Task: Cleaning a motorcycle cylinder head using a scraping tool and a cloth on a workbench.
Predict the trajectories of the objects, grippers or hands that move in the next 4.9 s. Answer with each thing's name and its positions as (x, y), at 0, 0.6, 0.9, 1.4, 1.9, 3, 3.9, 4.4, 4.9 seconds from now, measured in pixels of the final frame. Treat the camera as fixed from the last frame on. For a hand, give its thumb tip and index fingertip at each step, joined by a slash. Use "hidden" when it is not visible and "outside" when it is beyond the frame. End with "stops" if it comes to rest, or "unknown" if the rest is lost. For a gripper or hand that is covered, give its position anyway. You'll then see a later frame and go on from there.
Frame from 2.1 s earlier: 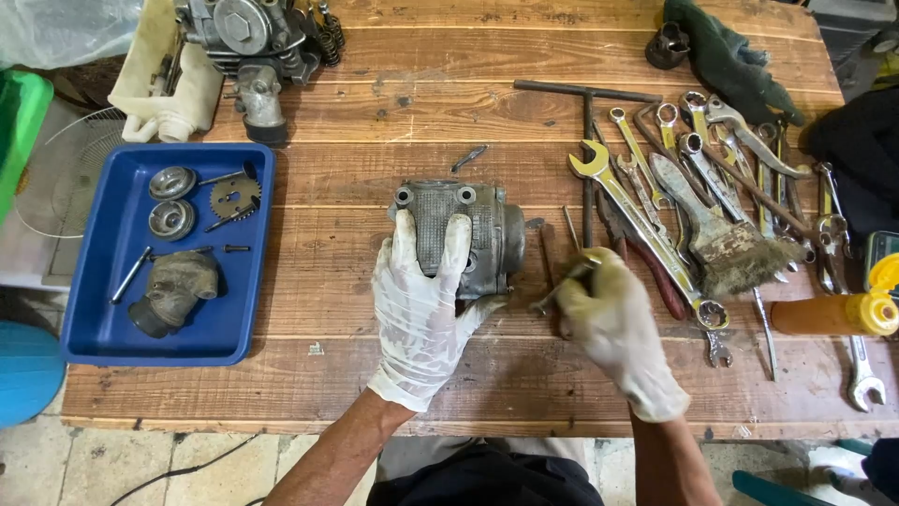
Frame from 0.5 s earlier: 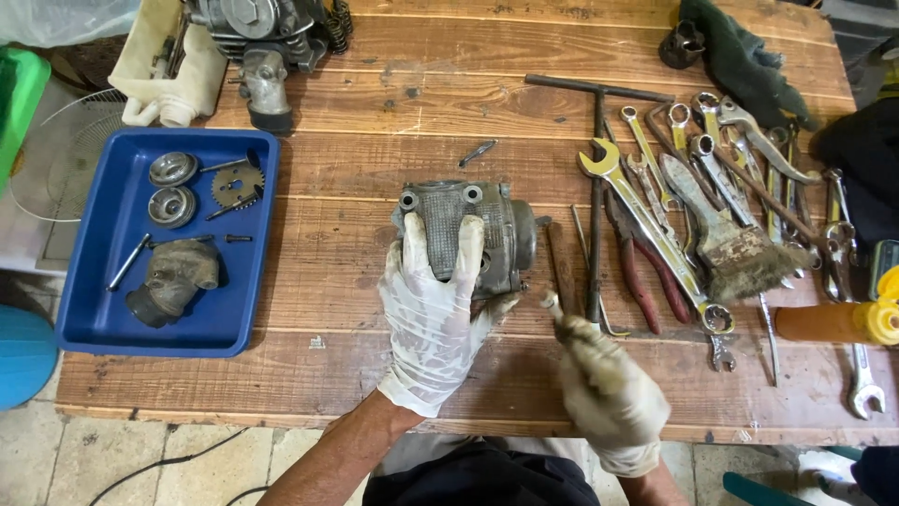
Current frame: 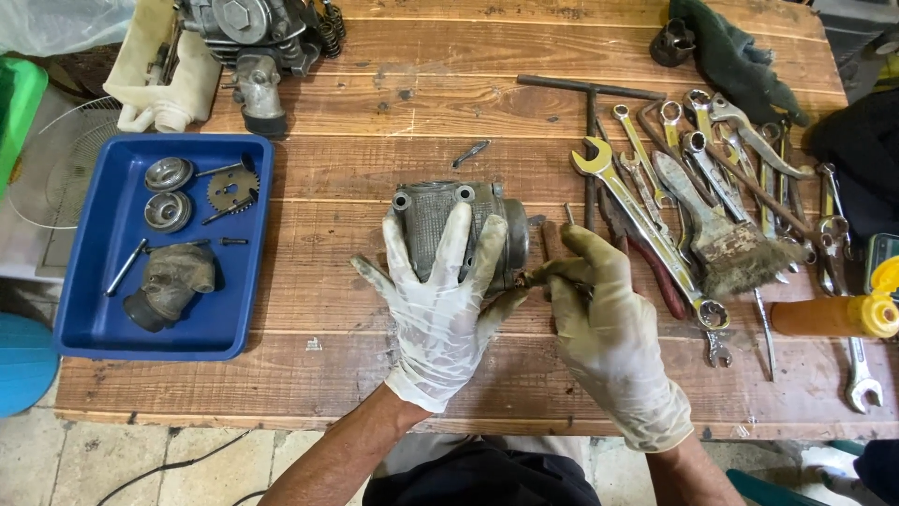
small combination wrench: (551, 275) (533, 239) (535, 264) (538, 304) (607, 299) (623, 284) (623, 284) (623, 284) (611, 266)
left hand: (527, 293)/(497, 224) (527, 291)/(499, 222) (528, 291)/(500, 225) (529, 285)/(497, 226) outside/(600, 482) (511, 224)/(493, 165) (509, 223)/(493, 178) stops
right hand: (561, 288)/(578, 228) (530, 255)/(526, 255) (526, 225)/(536, 239) (544, 326)/(544, 293) (623, 324)/(626, 303) (453, 457)/(419, 413) (518, 281)/(517, 283) (516, 275)/(514, 277) (607, 286)/(615, 272)

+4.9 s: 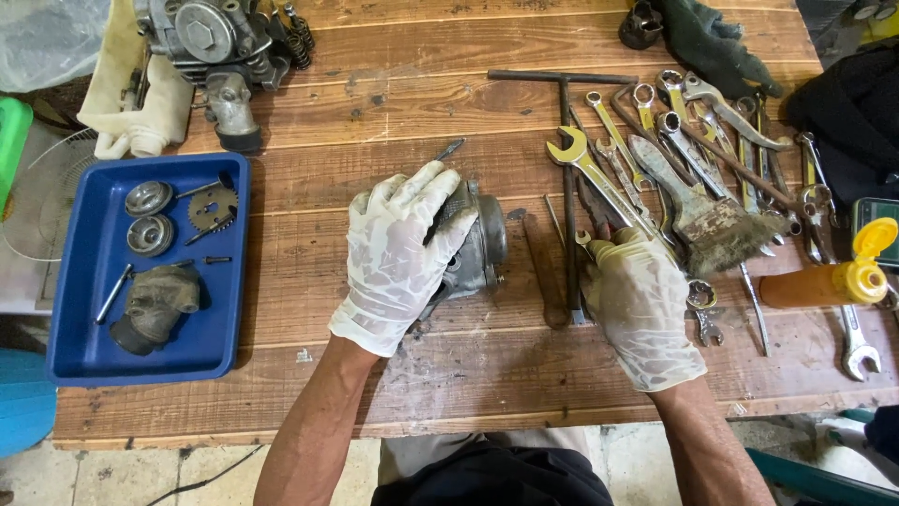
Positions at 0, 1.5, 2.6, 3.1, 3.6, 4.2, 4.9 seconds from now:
small combination wrench: (591, 253) (537, 246) (523, 246) (528, 311) (626, 288) (631, 308) (636, 308)
left hand: (478, 215)/(458, 175) (464, 216)/(445, 176) (464, 216)/(445, 175) (463, 208)/(443, 177) (507, 275)/(517, 257) (526, 275)/(516, 246) (522, 280)/(510, 267)
right hand: (590, 274)/(597, 259) (540, 224)/(557, 181) (504, 239)/(512, 245) (524, 321)/(532, 333) (622, 291)/(631, 299) (630, 312)/(638, 318) (635, 309)/(648, 312)

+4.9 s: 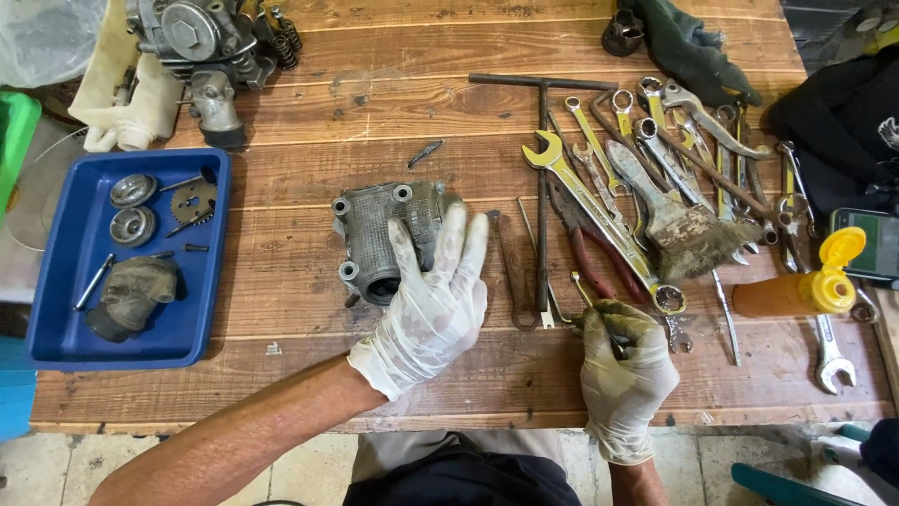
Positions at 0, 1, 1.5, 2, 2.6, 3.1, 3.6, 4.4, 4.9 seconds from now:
small combination wrench: (596, 311) (596, 311) (596, 312) (597, 312) (594, 312) (593, 312) (592, 305) (573, 279) (566, 281)
left hand: (476, 278)/(468, 265) (472, 272)/(472, 250) (474, 280)/(461, 268) (479, 277)/(457, 281) (478, 279)/(464, 276) (477, 278)/(459, 276) (477, 281)/(478, 241) (471, 279)/(477, 244) (419, 241)/(424, 186)
right hand: (596, 312)/(607, 315) (595, 309)/(605, 312) (593, 311)/(605, 315) (595, 312)/(606, 316) (592, 312)/(604, 315) (590, 311)/(601, 315) (593, 311)/(603, 297) (562, 282)/(571, 258) (458, 272)/(461, 271)

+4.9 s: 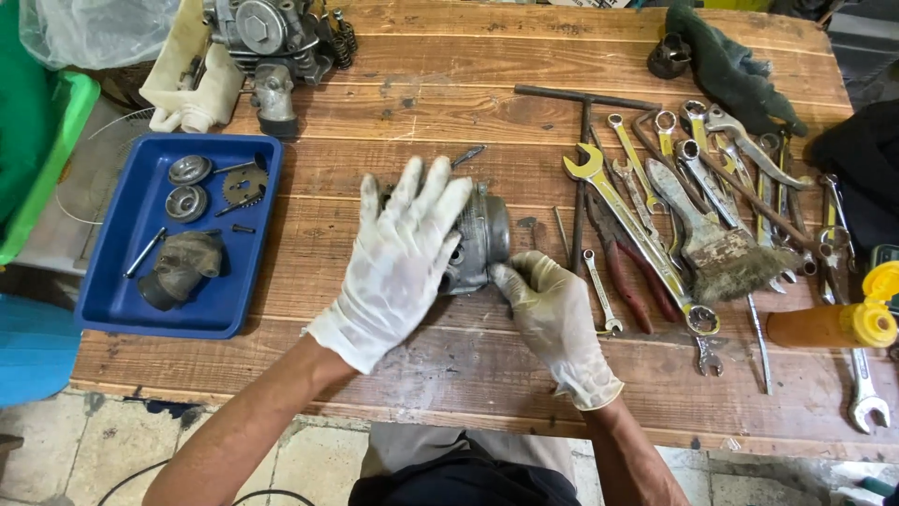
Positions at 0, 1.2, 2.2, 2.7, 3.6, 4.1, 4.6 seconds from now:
small combination wrench: (601, 292) (601, 292) (601, 292) (601, 292) (598, 286) (599, 278) (566, 262)
grey metal cylinder head: (442, 239) (440, 236) (439, 236) (440, 236) (444, 242) (432, 229) (426, 225)
left hand: (460, 237)/(471, 183) (458, 233)/(468, 183) (459, 233)/(467, 183) (459, 233)/(467, 182) (478, 287)/(476, 182) (461, 301)/(489, 181) (476, 295)/(472, 173)
right hand: (494, 271)/(496, 271) (497, 289)/(499, 270) (494, 277)/(498, 277) (500, 274)/(501, 270) (594, 305)/(601, 276) (603, 297)/(609, 284) (610, 263)/(606, 260)

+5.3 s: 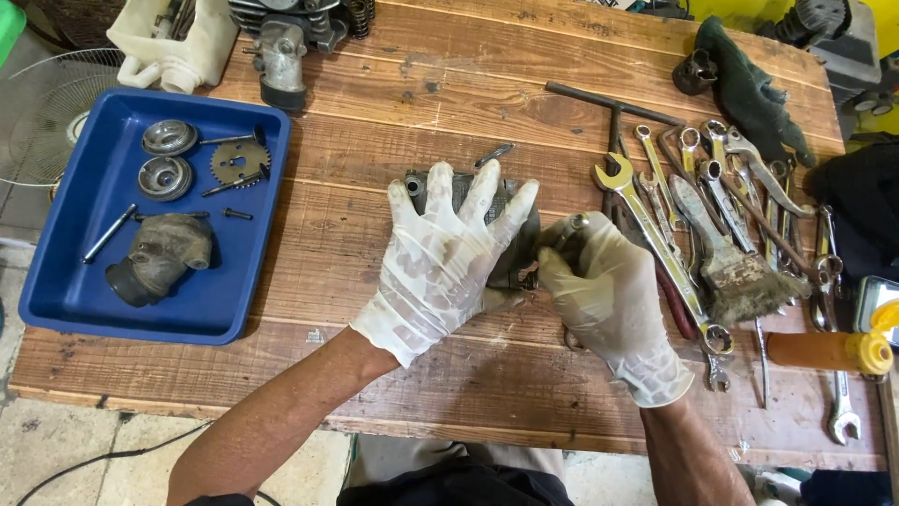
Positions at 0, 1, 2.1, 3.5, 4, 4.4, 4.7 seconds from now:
small combination wrench: (559, 247) (544, 324) (547, 245) (570, 298) (568, 285) (585, 257) (570, 256)
left hand: (486, 270)/(533, 184) (515, 309)/(536, 183) (510, 306)/(532, 186) (501, 310)/(535, 184) (508, 309)/(536, 183) (473, 280)/(536, 184) (486, 265)/(535, 184)
right hand: (544, 254)/(539, 244) (540, 356)/(534, 339) (537, 239)/(533, 236) (529, 287)/(521, 278) (563, 302)/(554, 264) (598, 256)/(586, 236) (586, 243)/(568, 221)

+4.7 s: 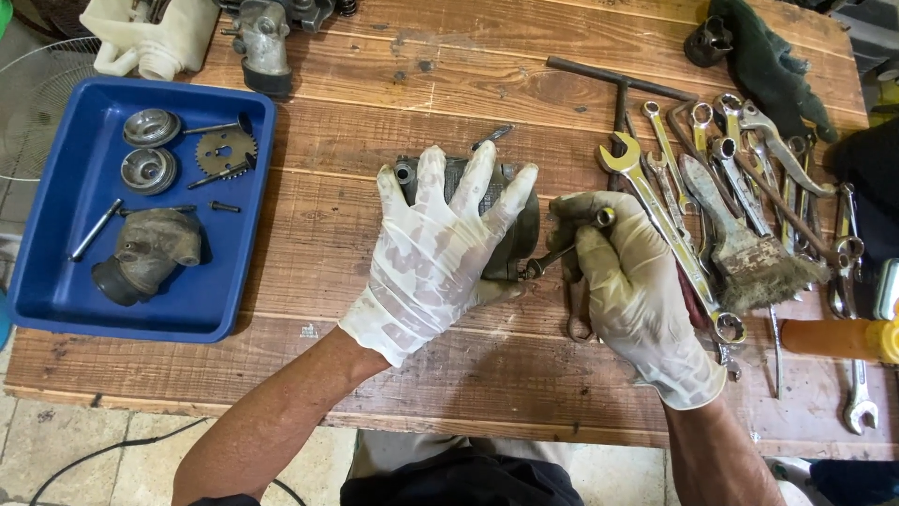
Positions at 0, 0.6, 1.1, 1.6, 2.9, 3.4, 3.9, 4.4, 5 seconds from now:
small combination wrench: (569, 245) (530, 308) (549, 304) (558, 238) (559, 250) (531, 309) (560, 278) (567, 279) (570, 277)
left hand: (482, 254)/(531, 167) (517, 301)/(532, 165) (509, 293)/(529, 163) (536, 293)/(527, 167) (525, 296)/(528, 168) (519, 303)/(529, 167) (492, 300)/(536, 169) stops
right hand: (586, 230)/(568, 206) (540, 352)/(525, 327) (570, 335)/(547, 334) (563, 217)/(548, 215) (556, 232)/(541, 221) (552, 350)/(504, 326) (535, 280)/(530, 266) (522, 277)/(519, 265) (522, 270)/(517, 265)

